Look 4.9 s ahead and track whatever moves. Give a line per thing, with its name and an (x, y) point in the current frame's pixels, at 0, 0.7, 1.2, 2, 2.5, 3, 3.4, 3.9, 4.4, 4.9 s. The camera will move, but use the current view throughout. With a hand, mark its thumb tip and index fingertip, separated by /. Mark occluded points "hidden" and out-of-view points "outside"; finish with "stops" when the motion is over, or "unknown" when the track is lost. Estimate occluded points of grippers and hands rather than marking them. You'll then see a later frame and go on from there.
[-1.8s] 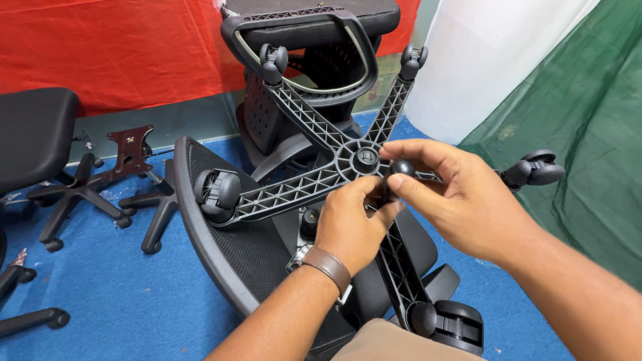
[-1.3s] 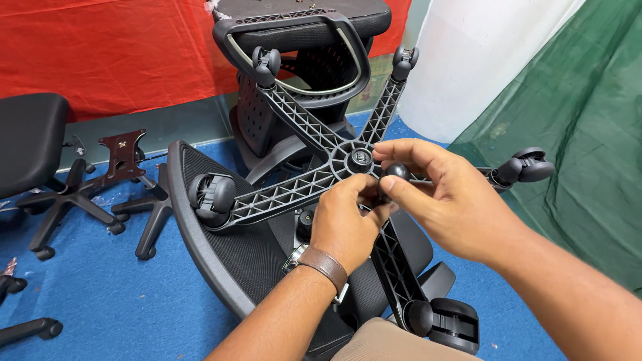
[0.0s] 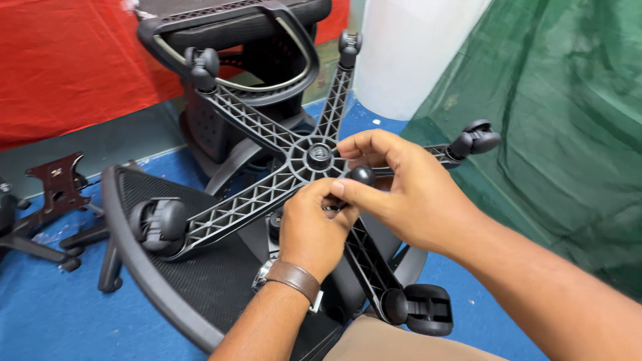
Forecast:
black-handled screwdriver: (354, 183) (339, 187) (344, 180) (343, 179) (344, 180) (353, 182) (352, 185) (355, 182) (349, 180) (349, 174)
left hand: (359, 204)/(351, 187) (349, 209)/(340, 189) (345, 203)/(342, 185) (351, 200)/(348, 186) (350, 201)/(347, 185) (351, 211)/(340, 185) (349, 211)/(347, 185) (353, 208)/(349, 186) (354, 204)/(347, 190) (354, 196)/(349, 177)
right hand: (336, 185)/(340, 154) (332, 196)/(338, 167) (349, 181)/(332, 157) (345, 185)/(336, 166) (346, 186)/(335, 163) (347, 191)/(340, 169) (332, 190)/(330, 140) (345, 188)/(321, 152) (340, 187)/(336, 167) (353, 178)/(343, 153)

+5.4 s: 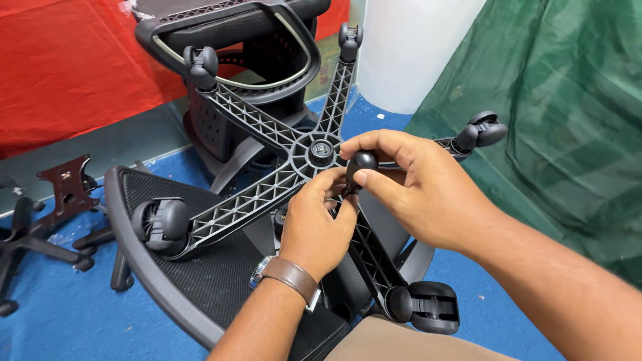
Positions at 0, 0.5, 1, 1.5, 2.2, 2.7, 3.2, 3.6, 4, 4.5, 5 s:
black-handled screwdriver: (355, 174) (376, 173) (359, 165) (359, 165) (358, 171) (360, 174) (358, 169) (355, 168) (364, 165) stops
left hand: (358, 195)/(353, 175) (369, 200)/(357, 186) (366, 199)/(354, 176) (364, 198)/(360, 186) (367, 193)/(356, 181) (370, 196)/(362, 186) (372, 197)/(355, 191) (365, 190)/(359, 176) (369, 191)/(362, 175) (374, 196)/(363, 180) (375, 190)/(360, 178)
right hand: (356, 176)/(345, 154) (351, 175)/(356, 159) (349, 174)/(366, 159) (352, 173)/(358, 152) (353, 173)/(343, 142) (355, 172)/(346, 151) (354, 181)/(364, 156) (357, 167)/(347, 141) (367, 168)/(359, 144) (363, 171)/(370, 155) (360, 177)/(359, 155)

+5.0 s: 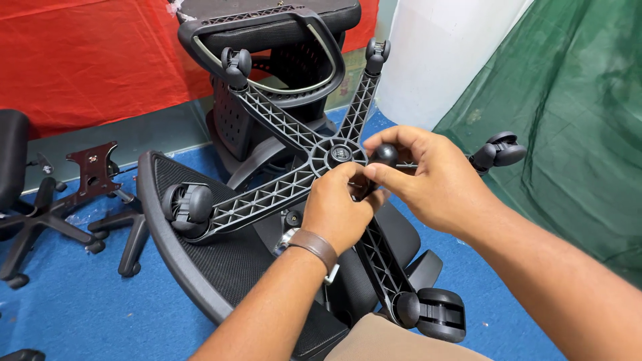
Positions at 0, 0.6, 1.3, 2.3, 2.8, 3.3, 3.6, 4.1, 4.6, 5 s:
black-handled screwdriver: (377, 165) (375, 175) (394, 146) (363, 160) (357, 156) (366, 154) (366, 153) (361, 151) (364, 156) (350, 154)
left hand: (386, 190)/(372, 177) (383, 198)/(375, 193) (392, 174)/(379, 162) (371, 186)/(358, 176) (372, 176)/(362, 169) (373, 177)/(362, 166) (371, 178)/(362, 167) (373, 177)/(361, 167) (373, 178)/(359, 167) (366, 172)/(352, 163)
right hand: (373, 175)/(374, 155) (369, 177)/(352, 149) (386, 115)/(399, 106) (347, 149)/(369, 135) (351, 156)/(357, 145) (362, 157)/(364, 138) (360, 156)/(365, 134) (355, 157)/(365, 144) (351, 159)/(361, 144) (355, 157)/(362, 139)

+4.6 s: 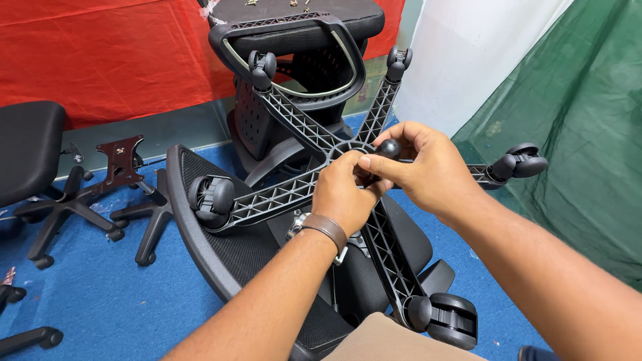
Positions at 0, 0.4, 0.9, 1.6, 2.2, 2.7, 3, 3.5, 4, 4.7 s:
black-handled screwdriver: (379, 160) (365, 158) (369, 159) (379, 157) (372, 162) (375, 159) (379, 154) (374, 159) (372, 161) (379, 157)
right hand: (366, 163)/(376, 149) (370, 160)/(378, 144) (370, 161)/(369, 147) (372, 162)/(373, 133) (369, 166)/(373, 151) (370, 164)/(382, 149) (374, 155)/(372, 130) (367, 161)/(384, 148) (368, 162)/(371, 145) (372, 163)/(380, 146)

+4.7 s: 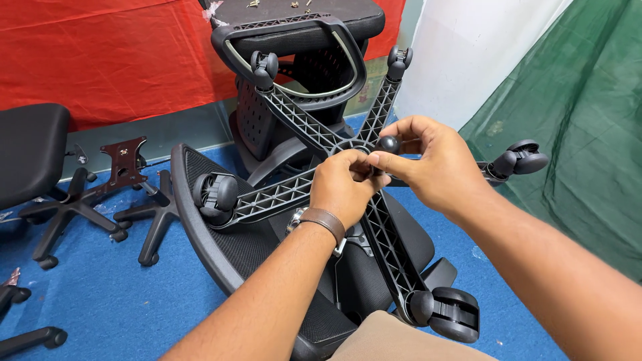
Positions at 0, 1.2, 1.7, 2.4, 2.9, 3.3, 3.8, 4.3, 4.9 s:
black-handled screwdriver: (382, 153) (403, 156) (420, 164) (409, 189) (408, 192) (409, 182) (409, 191) (401, 176) (399, 176)
left hand: (385, 180)/(374, 170) (316, 198)/(303, 175) (340, 216)/(316, 200) (382, 217)/(353, 241) (380, 221)/(366, 231) (409, 212)/(409, 193) (416, 219)/(407, 210) (403, 201)/(401, 188) (405, 206)/(395, 192)
right hand: (375, 159)/(384, 143) (407, 137)/(403, 128) (421, 134)/(419, 125) (413, 154)/(410, 146) (410, 172)/(407, 160) (402, 181)/(413, 165) (399, 195)/(392, 134) (403, 175)/(401, 149) (399, 182)/(395, 155)

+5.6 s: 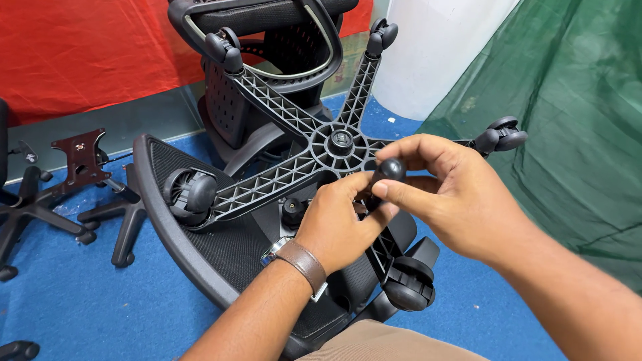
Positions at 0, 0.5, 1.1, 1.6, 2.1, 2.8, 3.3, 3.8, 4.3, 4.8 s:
right hand: (385, 190)/(382, 164) (393, 188)/(380, 160) (400, 184)/(385, 158) (393, 186)/(372, 151) (388, 183)/(394, 157) (392, 181)/(388, 141) (379, 185)/(388, 161) (386, 184)/(378, 159) (397, 182)/(383, 153) (397, 182)/(381, 141)

